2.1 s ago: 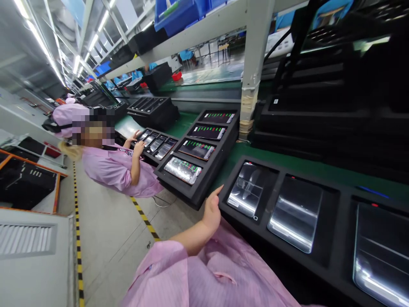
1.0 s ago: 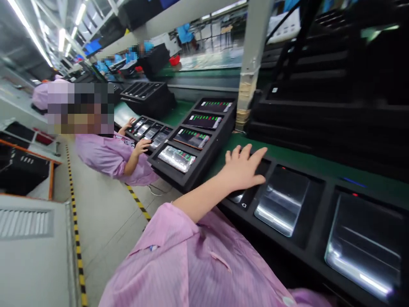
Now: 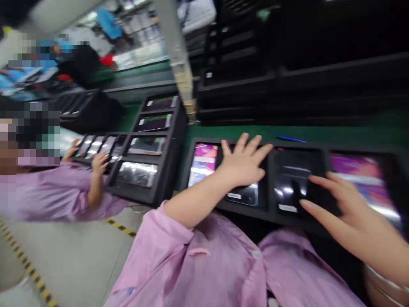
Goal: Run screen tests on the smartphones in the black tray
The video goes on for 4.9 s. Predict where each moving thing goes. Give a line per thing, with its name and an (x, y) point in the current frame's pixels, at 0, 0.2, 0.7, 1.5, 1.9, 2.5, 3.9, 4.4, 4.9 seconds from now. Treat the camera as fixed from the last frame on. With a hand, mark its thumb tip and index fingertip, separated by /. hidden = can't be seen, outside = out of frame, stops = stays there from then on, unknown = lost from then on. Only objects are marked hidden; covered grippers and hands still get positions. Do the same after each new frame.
left hand: (260, 171)/(272, 146) (258, 163)/(274, 141) (244, 175)/(252, 153) (240, 198)/(237, 181) (241, 166)/(228, 130) (244, 185)/(234, 162) (218, 181)/(201, 154) (255, 202)/(250, 178) (255, 202)/(253, 178)
right hand: (305, 202)/(306, 179) (294, 195)/(305, 175) (313, 213)/(319, 184) (317, 220)/(314, 196) (344, 187)/(361, 153) (297, 204)/(298, 180) (352, 221)/(399, 181) (309, 224)/(328, 189) (307, 226)/(333, 188)

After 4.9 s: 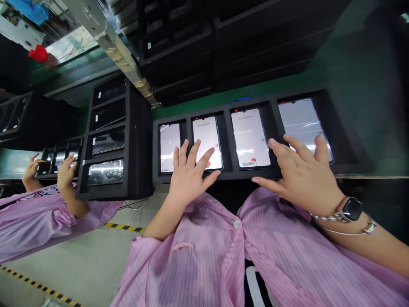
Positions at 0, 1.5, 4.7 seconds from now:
blue pen: (243, 99) (243, 99) (295, 216)
left hand: (218, 171)/(212, 150) (178, 171)/(174, 158) (250, 213)/(254, 197)
right hand: (256, 177)/(269, 138) (319, 164)/(332, 132) (252, 217)/(244, 209)

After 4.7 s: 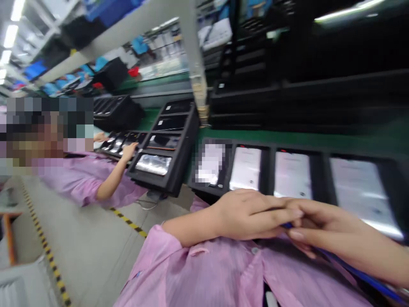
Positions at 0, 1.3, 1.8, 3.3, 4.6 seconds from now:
blue pen: (342, 263) hidden (381, 225) (298, 205) (273, 193)
blue pen cap: (286, 224) (220, 164) (218, 167) (206, 173) (208, 176)
left hand: (289, 235)/(297, 224) (221, 169)/(220, 169) (220, 171)/(218, 169) (204, 177)/(209, 174) (208, 181)/(210, 177)

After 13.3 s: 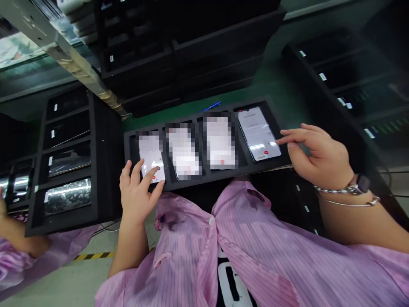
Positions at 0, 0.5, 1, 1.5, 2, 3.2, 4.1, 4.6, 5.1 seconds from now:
left hand: (162, 180)/(156, 168) (180, 200)/(174, 183) (193, 187)/(188, 172) (151, 190)/(141, 177) (153, 191)/(154, 180) (157, 194)/(144, 179) (203, 207)/(182, 191) (185, 189)/(174, 166) (191, 179)/(179, 160)

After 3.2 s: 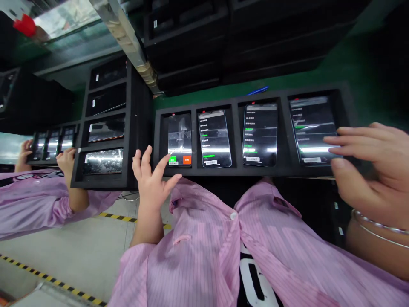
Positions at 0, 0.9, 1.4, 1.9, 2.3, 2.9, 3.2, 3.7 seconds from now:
left hand: (180, 173)/(169, 155) (232, 195)/(207, 174) (209, 174)/(201, 148) (216, 165)/(206, 143) (215, 151)/(204, 124) (215, 160)/(205, 136) (215, 160)/(206, 138) (219, 176)/(219, 148)

